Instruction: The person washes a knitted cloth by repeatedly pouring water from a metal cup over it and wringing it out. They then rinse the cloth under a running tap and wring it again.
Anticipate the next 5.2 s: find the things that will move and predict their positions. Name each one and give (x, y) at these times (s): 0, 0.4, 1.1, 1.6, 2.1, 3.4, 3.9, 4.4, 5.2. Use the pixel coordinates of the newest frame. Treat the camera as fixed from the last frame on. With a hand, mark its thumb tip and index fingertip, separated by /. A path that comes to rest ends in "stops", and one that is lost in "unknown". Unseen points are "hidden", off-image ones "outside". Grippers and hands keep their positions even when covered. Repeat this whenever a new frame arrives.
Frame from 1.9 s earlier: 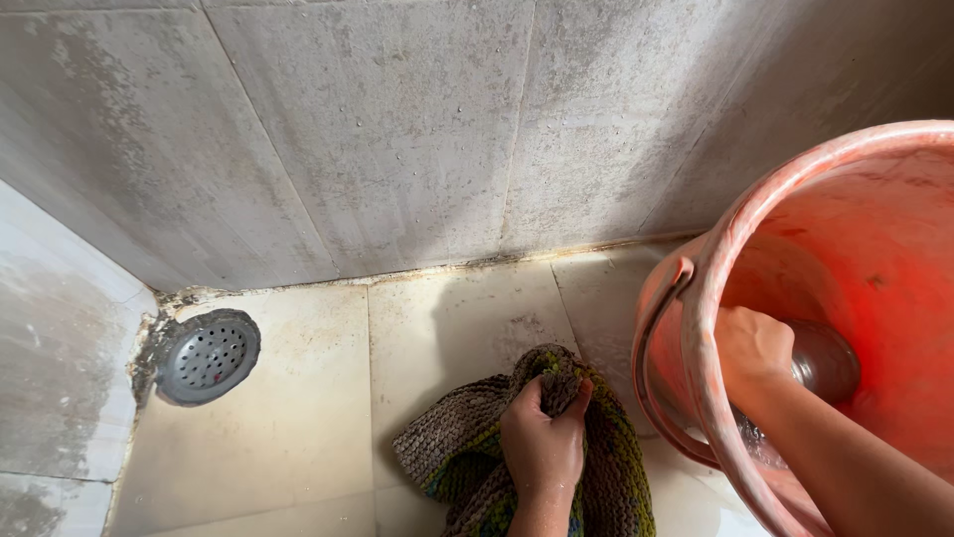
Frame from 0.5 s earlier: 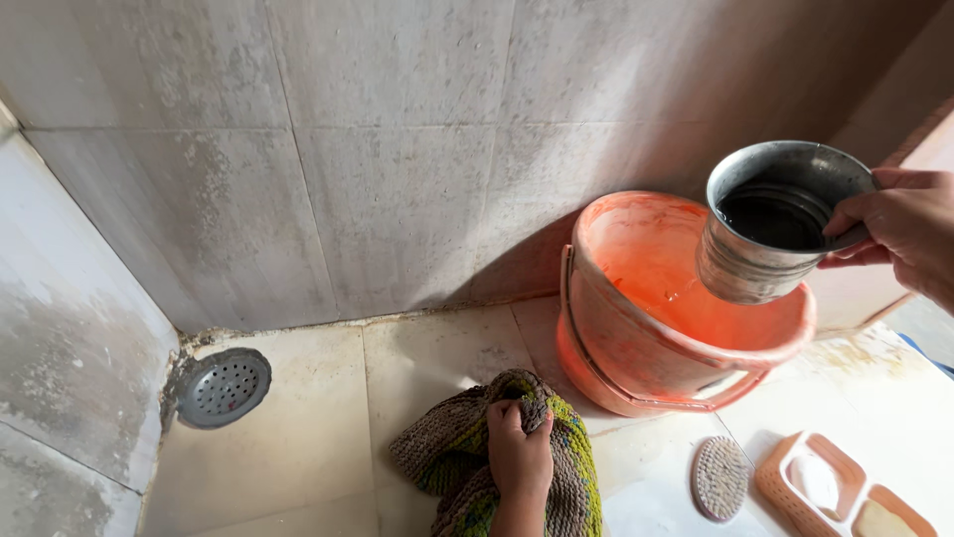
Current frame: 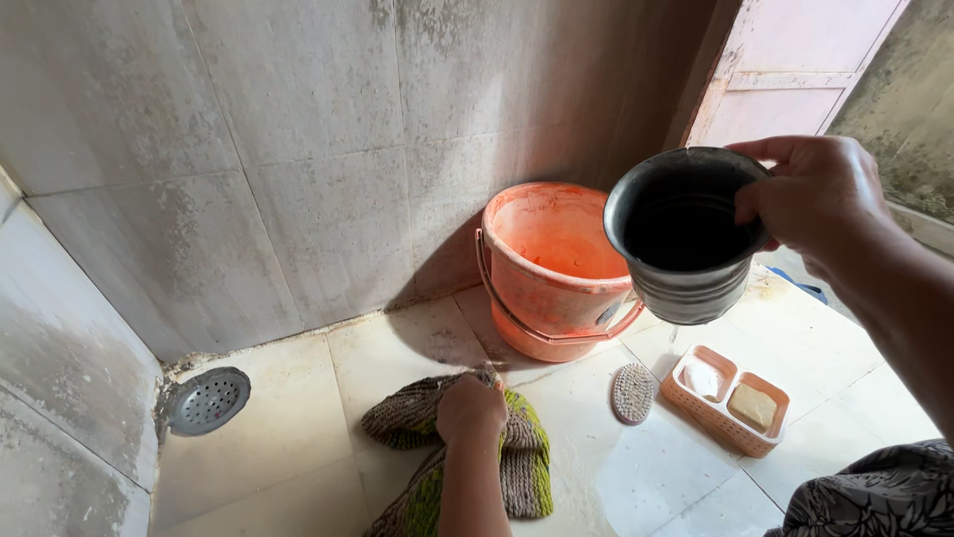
metal cup: (689, 236) (672, 214) (658, 223) (667, 236) (655, 238) (651, 237) (663, 238) (677, 254) (667, 260)
green and brown knitted cloth: (462, 447) (526, 452) (498, 439) (503, 423) (491, 420) (508, 438) (541, 365) (501, 442) (518, 441)
left hand: (500, 387)/(474, 395) (539, 323)/(511, 339) (511, 404)/(495, 385) (534, 356)/(511, 351) (538, 416)/(520, 392) (526, 396)/(503, 391) (543, 270)/(520, 305) (535, 419)/(501, 417) (520, 373)/(503, 390)
right hand: (747, 208)/(736, 158) (731, 182)/(706, 134) (717, 184)/(685, 138) (720, 208)/(699, 162) (704, 209)/(677, 162) (697, 212)/(673, 162) (712, 214)/(693, 164) (721, 229)/(699, 180) (704, 230)/(678, 188)

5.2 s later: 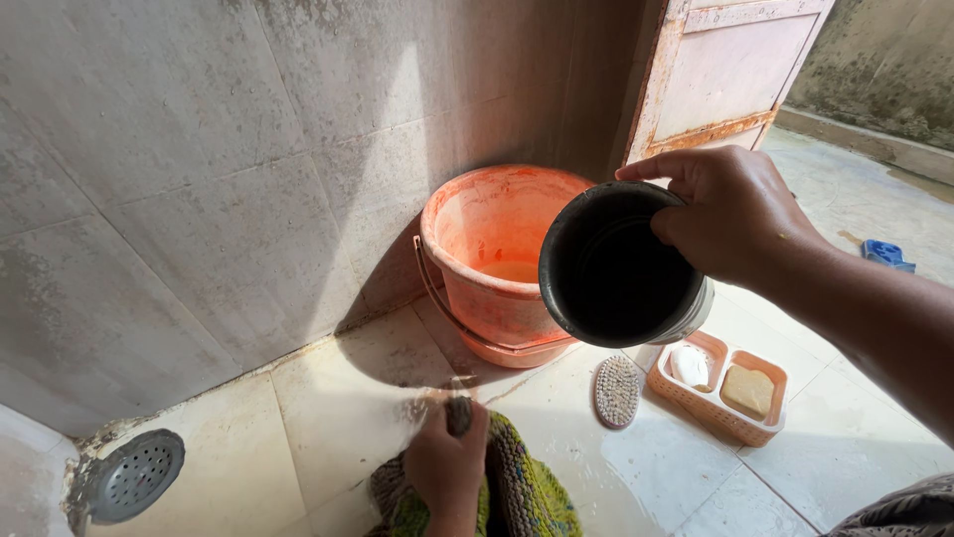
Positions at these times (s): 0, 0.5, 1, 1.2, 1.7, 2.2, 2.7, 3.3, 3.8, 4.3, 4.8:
metal cup: (626, 264) (622, 281) (620, 292) (609, 287) (575, 298) (572, 269) (562, 239) (630, 227) (651, 228) (662, 247) (644, 263)
green and brown knitted cloth: (484, 480) (486, 490) (448, 444) (460, 460) (449, 472) (435, 514) (442, 506) (435, 508) (391, 446) (428, 462) (470, 451)
left hand: (479, 401)/(463, 421) (494, 420)/(482, 446) (395, 343)/(410, 364) (433, 433)/(418, 457) (468, 356)/(458, 386) (479, 411)/(459, 420) (490, 423)/(468, 436) (497, 427)/(462, 443) (469, 302)/(435, 269) (487, 411)/(465, 406) (464, 337)/(460, 359)
right hand: (666, 225)/(630, 175) (664, 242)/(622, 196) (660, 254)/(620, 210) (653, 256)/(614, 209) (617, 265)/(579, 217) (616, 236)/(581, 182) (619, 188)/(568, 146) (682, 185)/(655, 119) (707, 189)/(681, 122) (712, 209)/(682, 144) (690, 227)/(658, 167)

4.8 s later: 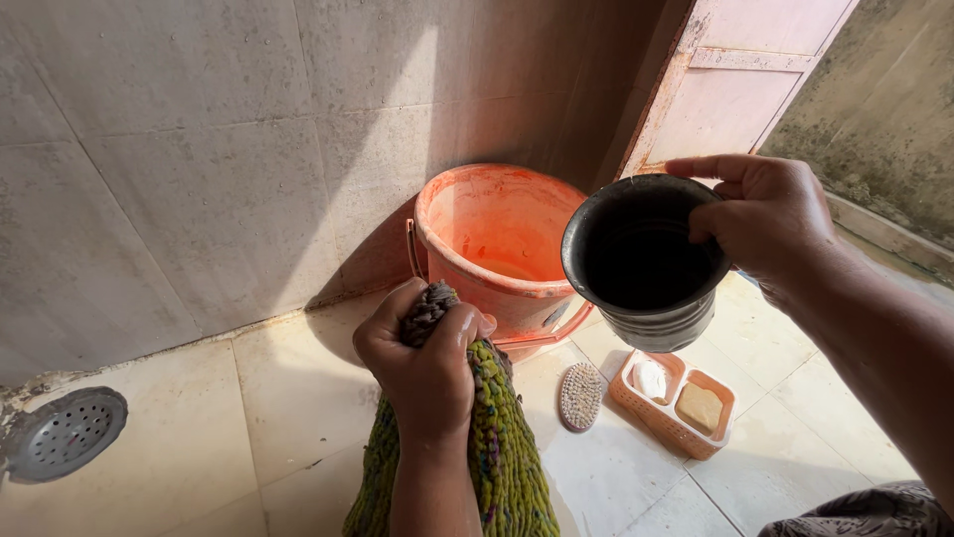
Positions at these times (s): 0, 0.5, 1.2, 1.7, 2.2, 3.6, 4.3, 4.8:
metal cup: (645, 263) (665, 274) (636, 285) (602, 265) (602, 212) (625, 200) (593, 195) (576, 186)
green and brown knitted cloth: (462, 433) (449, 474) (428, 441) (431, 460) (467, 459) (447, 462) (424, 482) (439, 474)
left hand: (465, 315)/(459, 337) (475, 423)/(478, 427) (405, 344)/(410, 346) (440, 402)/(433, 410) (512, 350)/(488, 377) (473, 334)/(463, 351) (493, 336)/(491, 356) (478, 327)/(473, 357)
right hand: (696, 231)/(670, 170) (709, 240)/(681, 186) (676, 260)/(646, 202) (643, 226)/(608, 181) (655, 160)/(629, 106) (685, 151)/(646, 75) (648, 159)/(608, 83) (641, 153)/(602, 73)

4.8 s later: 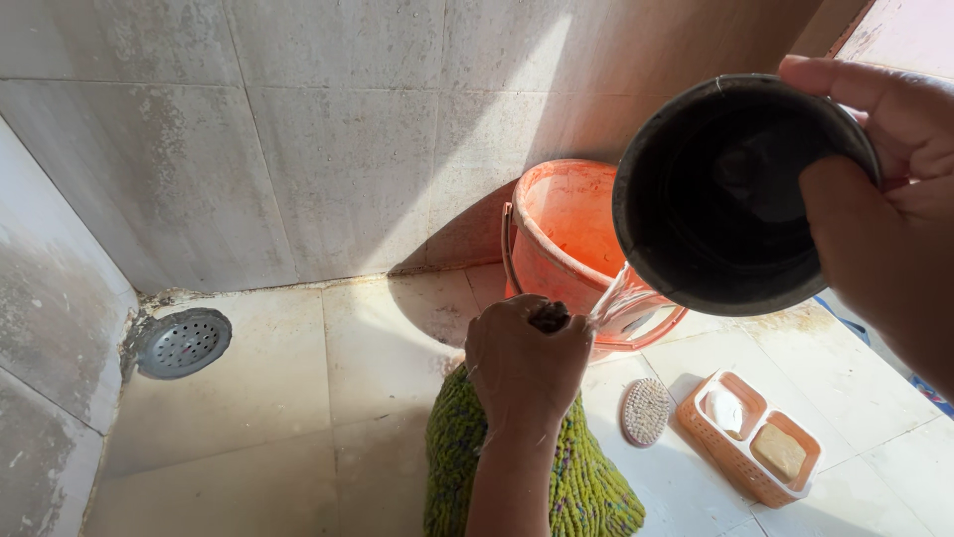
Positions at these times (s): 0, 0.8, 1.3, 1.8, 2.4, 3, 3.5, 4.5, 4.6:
metal cup: (741, 195) (792, 187) (825, 191) (812, 204) (826, 225) (751, 205) (610, 242) (589, 312) (592, 308)
green and brown knitted cloth: (525, 455) (510, 427) (571, 439) (516, 456) (572, 466) (495, 451) (477, 423) (488, 422) (486, 424)
orange plastic bucket: (581, 257) (581, 257) (581, 257) (581, 257) (581, 257) (581, 257) (581, 257) (616, 279) (609, 289)
left hand: (583, 322)/(573, 350) (548, 397)/(544, 404) (641, 322)/(616, 344) (598, 459)/(574, 448) (650, 363)/(621, 375) (496, 414)/(463, 410) (484, 398)/(467, 412) (510, 381)/(476, 368) (509, 380)/(475, 368)
right hand: (829, 171)/(803, 82) (871, 169)/(838, 75) (917, 158)/(892, 71) (858, 196)/(799, 148) (927, 180)/(887, 112) (815, 173)/(835, 90) (641, 233)/(641, 219) (607, 336)/(587, 292) (602, 344)/(578, 299)

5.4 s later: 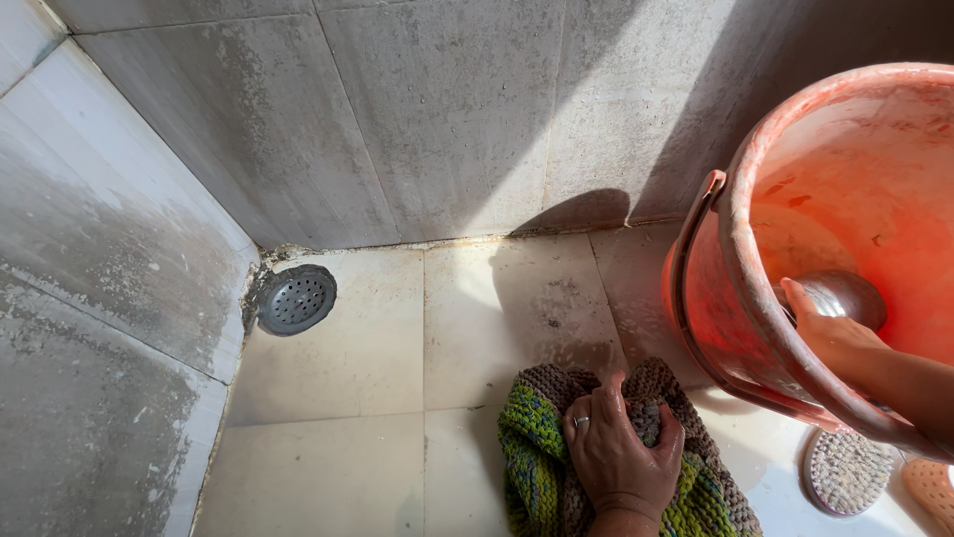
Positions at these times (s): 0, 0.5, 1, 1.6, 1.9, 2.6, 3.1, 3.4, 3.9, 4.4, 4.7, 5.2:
metal cup: (835, 303) (769, 263) (885, 121) outside outside outside outside outside outside outside outside hidden
green and brown knitted cloth: (619, 455) (619, 447) (628, 446) (669, 505) (666, 521) outside (677, 510) (672, 509) (682, 524) (695, 535) (670, 503) outside
orange plastic bucket: (827, 261) (871, 248) stops
left hand: (662, 407)/(615, 371) (660, 407)/(617, 382) (670, 407)/(633, 390) (709, 424)/(674, 416) (696, 468)/(667, 427) (708, 488)/(674, 431) (699, 485)/(665, 427) (696, 471)/(665, 424) (702, 515)/(676, 435) (695, 497)/(653, 452) outside/(627, 474) (740, 534)/(711, 419)
right hand: (776, 351)/(763, 300) (779, 280)/(778, 289) outside/(943, 144) outside outside outside/(945, 510) (953, 489)/(938, 490) (846, 361)/(837, 386) (778, 423)/(758, 400) outside outside outside

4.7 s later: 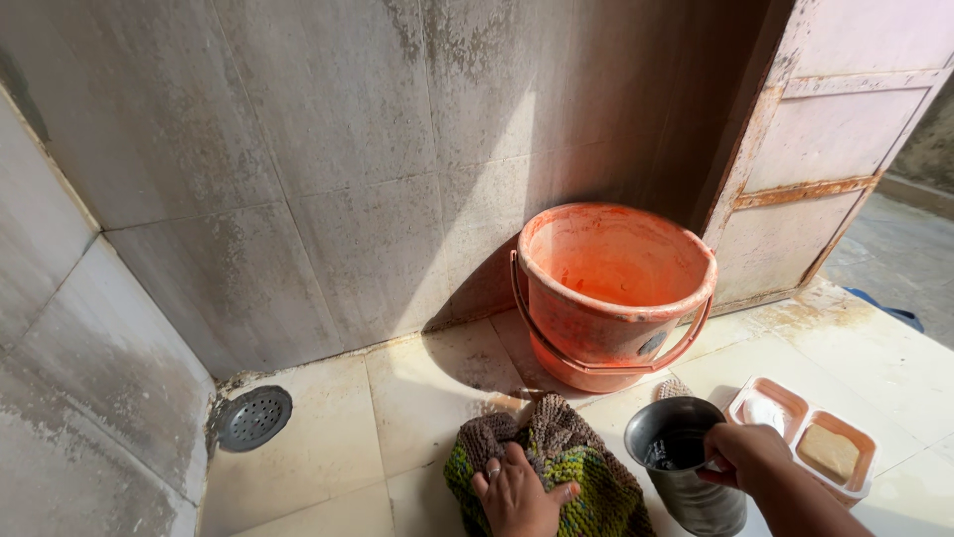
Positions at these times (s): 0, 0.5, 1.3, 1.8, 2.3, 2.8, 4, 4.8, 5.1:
metal cup: (686, 462) (692, 307) (686, 235) (681, 232) (667, 204) (655, 221) (634, 173) (622, 174) (624, 170)
green and brown knitted cloth: (546, 470) (557, 474) (542, 460) (582, 463) (536, 465) (532, 478) (546, 469) (516, 478) (531, 445)
left hand: (575, 489)/(519, 463) (558, 447)/(538, 396) (551, 455)/(554, 422) (580, 449)/(563, 389) (546, 417)/(541, 390) (488, 444)/(492, 426) (576, 395)/(600, 361) (561, 393)/(567, 379) (512, 340)/(517, 329)
right hand: (709, 450)/(719, 446) (730, 278)/(724, 260) (729, 206)/(721, 193) (714, 205)/(702, 188) (703, 181)/(699, 176) (691, 196)/(691, 194) (683, 149)/(688, 148) (676, 150)/(681, 147) (671, 148)/(677, 157)

